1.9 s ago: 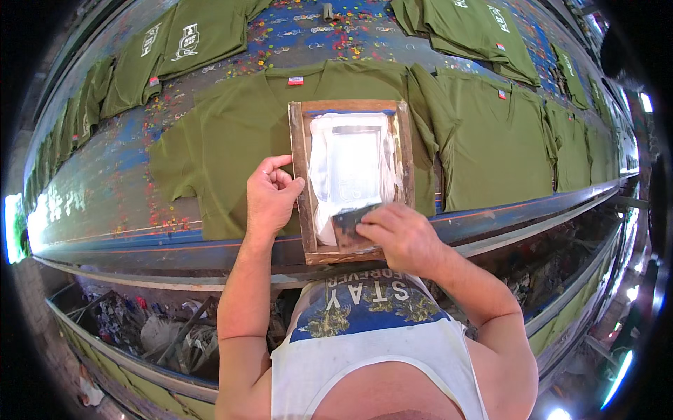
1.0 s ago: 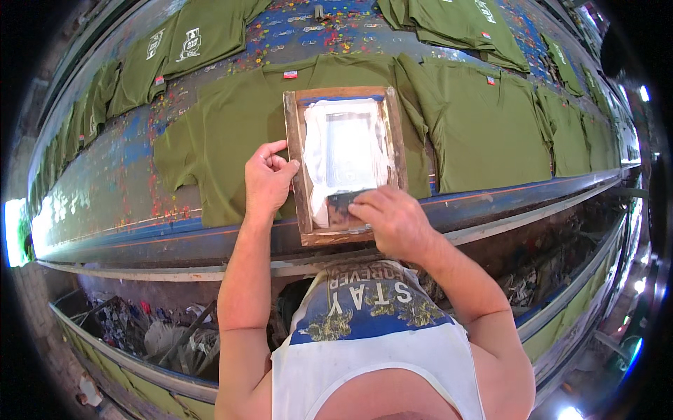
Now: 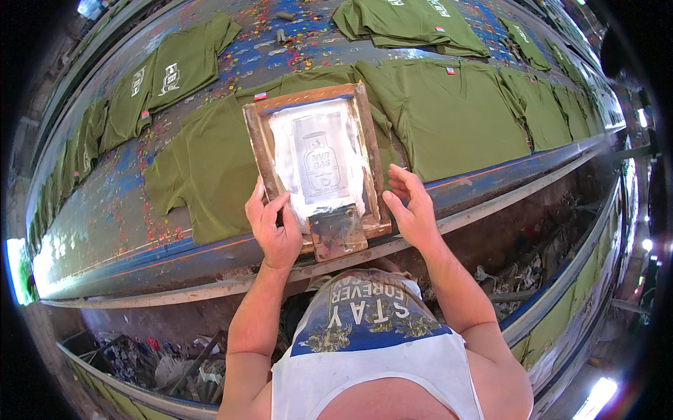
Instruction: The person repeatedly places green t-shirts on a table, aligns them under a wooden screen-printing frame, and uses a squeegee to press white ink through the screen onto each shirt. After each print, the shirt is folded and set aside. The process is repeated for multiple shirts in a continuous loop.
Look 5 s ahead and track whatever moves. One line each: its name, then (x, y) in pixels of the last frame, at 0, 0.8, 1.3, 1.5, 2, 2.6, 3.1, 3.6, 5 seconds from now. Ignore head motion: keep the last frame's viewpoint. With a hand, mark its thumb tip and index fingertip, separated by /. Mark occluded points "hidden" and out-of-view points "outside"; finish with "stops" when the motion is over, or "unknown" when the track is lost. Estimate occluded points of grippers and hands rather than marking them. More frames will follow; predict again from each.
wooden screen-printing frame: (318, 168) (484, 135) (516, 142) (502, 138) (493, 134) stops
small flat squeegee: (338, 232) (338, 232) (338, 232) (338, 232) (338, 232) (338, 232) (338, 232) (474, 190) (479, 100)
left hand: (285, 205)/(286, 195) (449, 162)/(448, 147) (495, 160)/(498, 148) (478, 157)/(480, 146) (465, 153)/(466, 143) (467, 155)/(465, 146) (466, 156)/(464, 148) (463, 157)/(461, 151) (461, 145)/(440, 125)
right hand: (385, 195)/(391, 168) (506, 166)/(503, 147) (539, 169)/(533, 157) (522, 163)/(519, 149) (511, 158)/(509, 143) (513, 161)/(510, 143) (513, 163)/(511, 144) (515, 186)/(512, 173) (498, 107)/(489, 96)

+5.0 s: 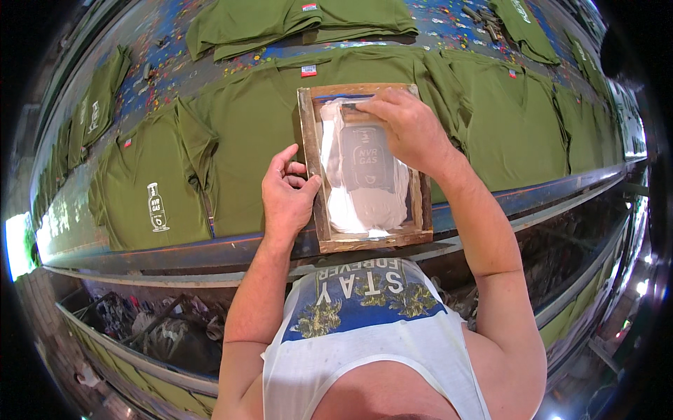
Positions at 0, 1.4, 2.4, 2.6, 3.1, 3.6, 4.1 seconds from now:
small flat squeegee: (363, 109) (373, 228) stops
green t-shirt: (150, 184) (150, 184) (146, 163) (142, 157) (110, 182) (130, 116) (140, 68)
left hand: (318, 178)/(295, 149) (208, 226)/(202, 216) (99, 186)/(93, 168) (78, 165)/(73, 144) (40, 181)/(34, 168) (45, 126)/(46, 109) (115, 134)/(110, 123)
right hand: (387, 121)/(364, 105) (234, 275)/(227, 274) (186, 233)/(163, 222) (153, 231)/(150, 210) (104, 234)/(100, 235) (64, 88)/(59, 83) (155, 114)/(148, 110)

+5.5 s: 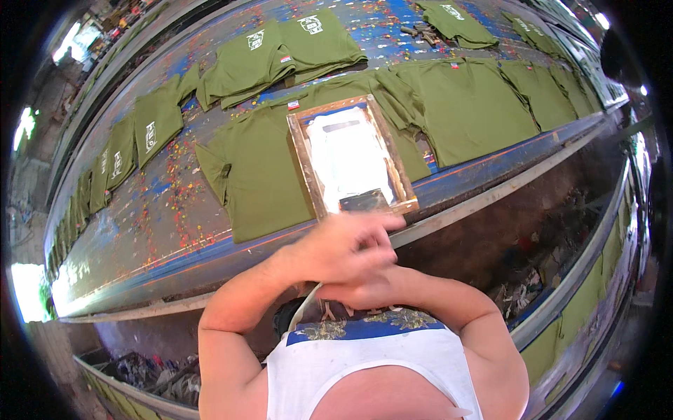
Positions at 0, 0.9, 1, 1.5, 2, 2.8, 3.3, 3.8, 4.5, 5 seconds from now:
wooden screen-printing frame: (350, 160) (356, 170) (356, 169) (351, 170) (350, 167) (351, 165) (350, 165) (352, 162) (351, 163) (356, 146)
small flat squeegee: (364, 203) (351, 160) (341, 138) (349, 172) (344, 136) (351, 159) (347, 166) (358, 217) (365, 225) (365, 225)
left hand: (379, 259)/(391, 226) (313, 173)/(303, 157) (313, 173)/(303, 157) (307, 175)/(297, 163) (305, 173)/(296, 163) (307, 171)/(299, 161) (304, 172)/(296, 162) (297, 177)/(282, 169) (313, 197)/(306, 180) (314, 200)/(304, 186)
right hand: (333, 300)/(329, 293) (371, 159)/(358, 152) (360, 138)/(348, 131) (370, 175)/(350, 169) (361, 134)/(341, 133) (369, 151)/(354, 149) (368, 162)/(346, 158) (386, 231)/(371, 217) (415, 184)/(411, 158) (411, 180)/(402, 160)

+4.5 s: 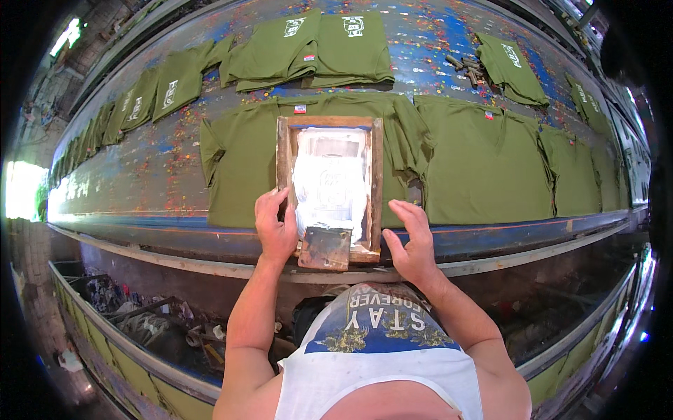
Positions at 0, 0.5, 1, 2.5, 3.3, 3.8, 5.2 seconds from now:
wooden screen-printing frame: (329, 189) (338, 175) (492, 188) (516, 194) stops
small flat squeegee: (325, 249) (325, 249) (325, 249) (325, 249) (325, 249) (489, 237) (505, 227)
left hand: (289, 206)/(286, 189) (287, 210)/(281, 196) (454, 212)/(455, 188) (483, 211)/(486, 204) (484, 210)/(485, 201) (481, 198)/(471, 179) (480, 199)/(466, 183)
right hand: (389, 231)/(392, 205) (387, 225)/(388, 201) (520, 224)/(517, 208) (529, 222)/(531, 205) (533, 226)/(539, 206) (531, 239)/(527, 228) (523, 233)/(519, 220)

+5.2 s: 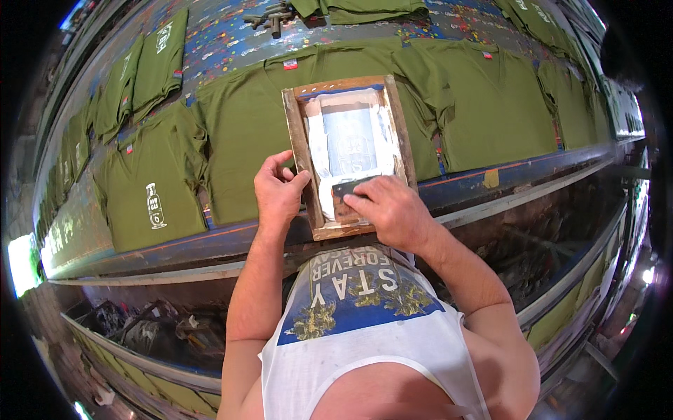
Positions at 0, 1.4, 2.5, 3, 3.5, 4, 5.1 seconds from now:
small flat squeegee: (355, 199) (356, 221) (356, 221) (356, 221) (356, 221) (356, 221) (356, 229)
green t-shirt: (149, 184) (149, 184) (139, 175) (105, 182) (143, 107) outside (220, 26)
left hand: (307, 173)/(291, 156) (150, 247)/(143, 240) (84, 178)/(80, 151) (37, 172)/(36, 154) unknown
right hand: (368, 211)/(352, 196) (217, 231)/(213, 223) (148, 242)/(148, 224) (103, 233)/(98, 235) unknown

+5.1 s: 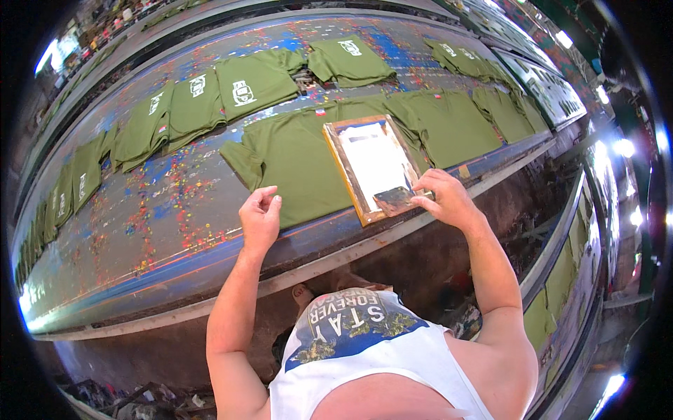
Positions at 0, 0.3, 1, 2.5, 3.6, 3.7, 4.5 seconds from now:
wooden screen-printing frame: (373, 168) (373, 168) (374, 168) (379, 164) (468, 138) stops
small flat squeegee: (397, 201) (393, 202) (371, 151) (397, 199) (495, 160) stops
left hand: (277, 197)/(275, 188) (318, 187)/(313, 179) (325, 172)/(311, 166) (347, 194)/(339, 173) (446, 160)/(445, 144) (453, 159)/(453, 143) (458, 156)/(458, 148)
right hand: (415, 200)/(418, 189) (408, 218)/(401, 199) (377, 153)/(367, 152) (406, 220)/(396, 207) (484, 154)/(477, 145) stops

